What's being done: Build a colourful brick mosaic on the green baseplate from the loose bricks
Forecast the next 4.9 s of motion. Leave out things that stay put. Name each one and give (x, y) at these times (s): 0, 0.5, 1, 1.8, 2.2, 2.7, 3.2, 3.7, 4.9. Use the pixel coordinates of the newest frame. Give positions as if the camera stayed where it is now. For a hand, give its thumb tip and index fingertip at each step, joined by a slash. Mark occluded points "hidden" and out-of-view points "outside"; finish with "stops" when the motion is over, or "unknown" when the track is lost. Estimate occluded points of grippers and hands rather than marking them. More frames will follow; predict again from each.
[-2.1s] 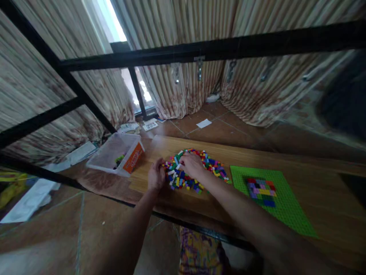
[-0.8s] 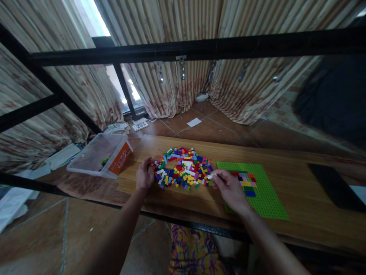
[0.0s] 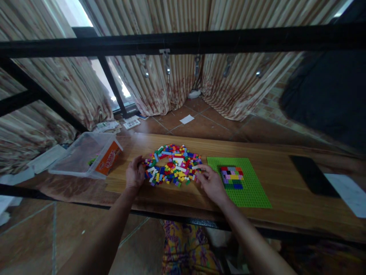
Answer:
small pale pinkish-white brick: (198, 173) (244, 185) (242, 176) stops
right hand: (197, 173)/(195, 169) (246, 186)/(242, 183) (245, 177)/(243, 176) (244, 175)/(243, 176) (242, 174)/(243, 176) (248, 174)/(248, 175) (197, 163)/(199, 154) (183, 161)/(187, 154) (169, 201)/(164, 196)

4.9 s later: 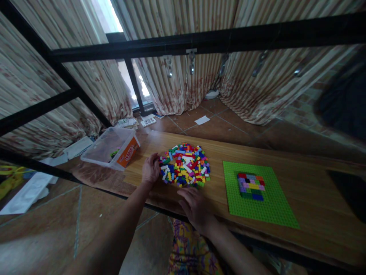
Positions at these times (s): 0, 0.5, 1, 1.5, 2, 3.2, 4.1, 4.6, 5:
left hand: (156, 161)/(159, 154) (157, 161)/(159, 154) (157, 160)/(159, 154) (154, 159)/(156, 153) (144, 158)/(145, 153) (147, 158)/(148, 153) (155, 159)/(155, 152) stops
right hand: (181, 200)/(176, 194) (201, 196)/(196, 191) (195, 204)/(189, 198) (165, 201)/(162, 190) (150, 194)/(144, 187) (162, 175)/(159, 172) (183, 160)/(182, 156) (193, 159)/(193, 161) (191, 156)/(190, 159)

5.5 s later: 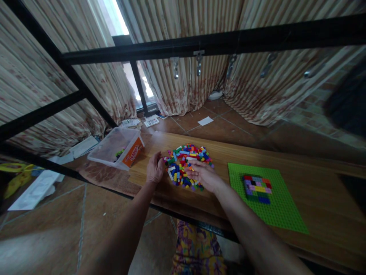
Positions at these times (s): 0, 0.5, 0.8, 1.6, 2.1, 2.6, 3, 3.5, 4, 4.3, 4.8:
small tan brick: hidden hidden hidden hidden hidden hidden (200, 154) (212, 175) (220, 179) (259, 196) (267, 193)
right hand: (191, 167)/(189, 162) (189, 164)/(189, 161) (194, 164)/(195, 163) (195, 166)/(196, 164) (206, 159)/(207, 159) (191, 163)/(187, 163) (203, 157)/(198, 156) (214, 176)/(210, 177) (221, 178)/(218, 180) (262, 197)/(258, 196) (271, 194)/(265, 194)

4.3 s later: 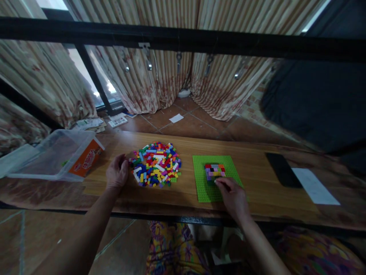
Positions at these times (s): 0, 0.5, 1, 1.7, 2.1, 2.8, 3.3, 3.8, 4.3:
small tan brick: (216, 181) (221, 178) (220, 176) (221, 174) (220, 174) (218, 173) (217, 174) (222, 173) hidden
right hand: (217, 182)/(215, 182) (223, 177)/(220, 178) (222, 176)/(219, 176) (223, 175)/(221, 174) (222, 175)/(221, 174) (220, 175)/(220, 173) (219, 174)/(219, 172) (226, 174)/(228, 173) (220, 173)/(221, 175)

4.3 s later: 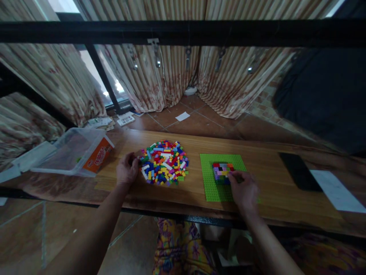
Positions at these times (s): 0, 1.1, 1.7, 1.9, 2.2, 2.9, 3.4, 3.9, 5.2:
small yellow brick: hidden (181, 169) (193, 175) (217, 183) (227, 176) (226, 175) (226, 175) (223, 176) (223, 176)
right hand: (230, 172)/(230, 174) (182, 167)/(185, 170) (195, 175)/(194, 178) (219, 182)/(218, 185) (229, 177)/(228, 179) (227, 173)/(228, 176) (226, 173)/(227, 177) (229, 189)/(228, 187) (169, 178)/(168, 181)

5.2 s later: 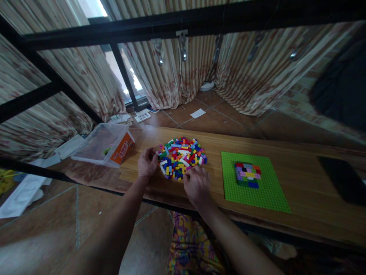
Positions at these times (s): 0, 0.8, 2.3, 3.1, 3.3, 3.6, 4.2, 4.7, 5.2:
small white brick: (186, 175) (253, 185) (251, 177) stops
right hand: (186, 174)/(185, 178) (255, 185)/(252, 187) (254, 178)/(252, 181) (255, 188)/(251, 183) (251, 189)/(248, 185) (202, 183)/(197, 181) (195, 179)/(192, 178) (195, 181)/(194, 183) (193, 180)/(192, 184)

